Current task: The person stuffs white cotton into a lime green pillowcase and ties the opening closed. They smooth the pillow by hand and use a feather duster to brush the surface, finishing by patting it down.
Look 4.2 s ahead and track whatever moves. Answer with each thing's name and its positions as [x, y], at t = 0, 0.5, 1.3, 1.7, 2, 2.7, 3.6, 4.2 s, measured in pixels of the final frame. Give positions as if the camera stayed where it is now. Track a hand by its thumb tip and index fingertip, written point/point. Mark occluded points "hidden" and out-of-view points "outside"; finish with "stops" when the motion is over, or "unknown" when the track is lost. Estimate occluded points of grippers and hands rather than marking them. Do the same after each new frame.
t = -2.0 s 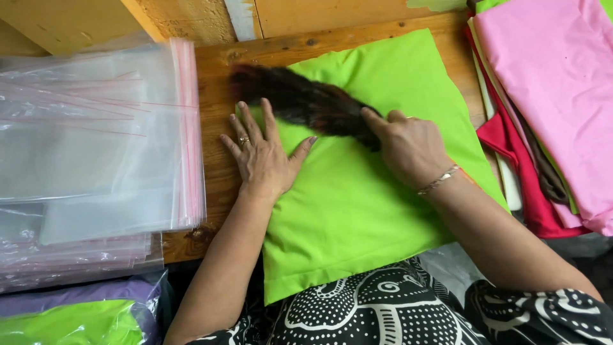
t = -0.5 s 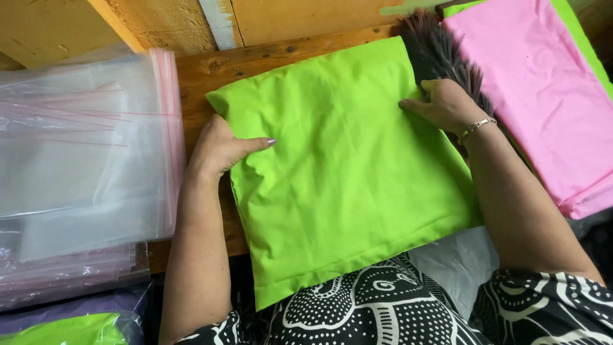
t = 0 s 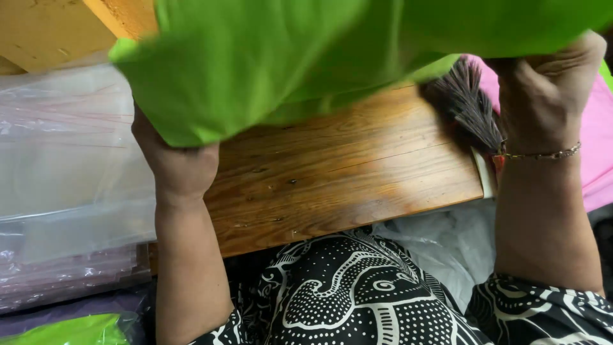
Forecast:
lime green pillow: [335, 48] [320, 114] [345, 145] [346, 146] [338, 147] [325, 137] [310, 113] [308, 111]
feather duster: [474, 110] [453, 92] [392, 107] [322, 134] [434, 73] [473, 83] [383, 119] [336, 92]
left hand: [216, 103]/[174, 75] [263, 135]/[242, 117] [309, 150]/[273, 111] [313, 152]/[294, 124] [312, 141]/[263, 120] [317, 114]/[272, 86] [288, 115]/[252, 81] [301, 129]/[268, 103]
right hand: [438, 82]/[445, 48] [455, 141]/[478, 128] [444, 146]/[430, 121] [393, 172]/[363, 137] [469, 104]/[458, 91] [502, 138]/[501, 106] [439, 158]/[424, 130] [393, 115]/[373, 98]

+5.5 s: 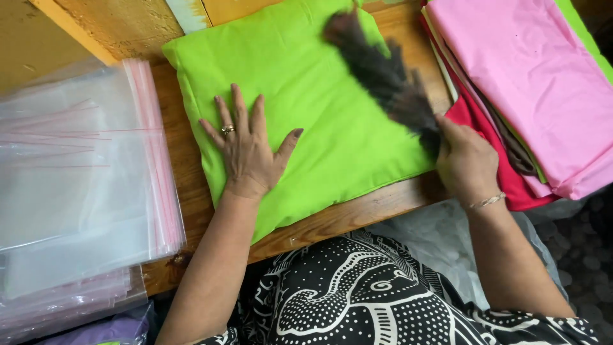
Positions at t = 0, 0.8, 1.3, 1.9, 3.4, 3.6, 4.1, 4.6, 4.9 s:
lime green pillow: [297, 115] [317, 169] [325, 163] [322, 163] [345, 152] [345, 151] [347, 159] [314, 154] [316, 137]
feather duster: [402, 96] [361, 131] [452, 66] [412, 70] [416, 63] [413, 74] [380, 124] [324, 80] [336, 165]
left hand: [301, 132]/[259, 97] [318, 147]/[302, 106] [312, 132]/[269, 83] [281, 144]/[228, 79] [270, 169]/[242, 171] [192, 92]/[197, 94] [265, 153]/[262, 153] [264, 170]/[246, 166] [292, 181]/[270, 161]
right hand: [444, 137]/[437, 118] [435, 180]/[422, 148] [488, 101]/[473, 74] [458, 101]/[437, 74] [456, 83]/[455, 61] [433, 115]/[450, 83] [435, 164]/[427, 144] [350, 111]/[369, 93] [397, 197]/[379, 174]

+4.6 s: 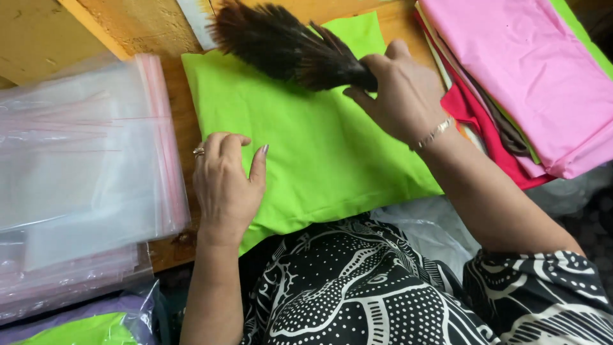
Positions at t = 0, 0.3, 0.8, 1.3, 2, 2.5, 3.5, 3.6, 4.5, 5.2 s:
lime green pillow: [311, 134] [315, 124] [314, 129] [314, 124] [307, 127] [313, 130] [310, 119] [307, 122] [315, 126] [314, 126]
feather duster: [321, 65] [335, 148] [358, 134] [439, 101] [356, 96] [393, 58] [329, 159] [357, 130] [429, 83] [437, 103]
left hand: [264, 148]/[248, 145] [292, 164]/[271, 146] [293, 156]/[266, 127] [291, 157]/[262, 126] [293, 158]/[266, 129] [295, 159]/[267, 129] [269, 175]/[227, 128] [279, 171]/[248, 123] [308, 168]/[269, 131] [310, 166]/[269, 128]
right hand: [346, 94]/[364, 77] [393, 178]/[375, 156] [421, 186]/[400, 160] [470, 164]/[471, 134] [423, 141]/[399, 113] [431, 89]/[417, 65] [400, 180]/[379, 166] [422, 159]/[407, 144] [458, 111]/[454, 103] [469, 141]/[466, 127]

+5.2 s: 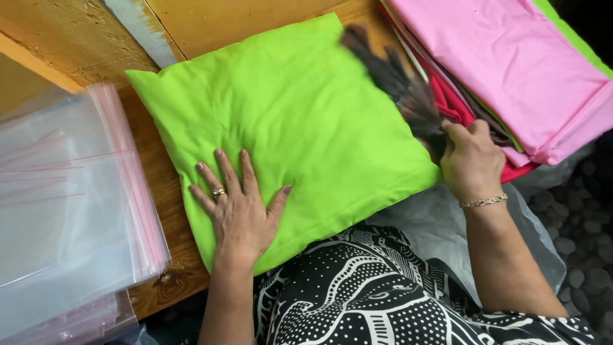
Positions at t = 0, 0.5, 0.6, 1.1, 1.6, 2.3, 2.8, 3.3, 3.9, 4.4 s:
lime green pillow: [287, 142] [290, 134] [287, 136] [284, 138] [284, 147] [300, 131] [295, 148] [301, 151] [303, 151] [358, 97]
feather duster: [412, 103] [267, 162] [292, 121] [307, 154] [436, 113] [436, 113] [436, 113] [436, 113] [436, 113] hidden
left hand: [287, 186]/[239, 151] [292, 191]/[250, 179] [287, 188]/[244, 154] [289, 193]/[244, 159] [250, 182]/[209, 145] [214, 150]/[177, 112] [257, 120]/[233, 90] [264, 80]/[253, 59] [233, 118]/[173, 96] [264, 72]/[213, 27]
right hand: [450, 138]/[445, 124] [330, 165]/[304, 151] [351, 135]/[329, 122] [386, 183]/[356, 166] [420, 106]/[438, 65] [392, 99]/[408, 71] [293, 135]/[293, 100] [271, 112]/[264, 79] [357, 104]/[380, 103] [430, 38]/outside

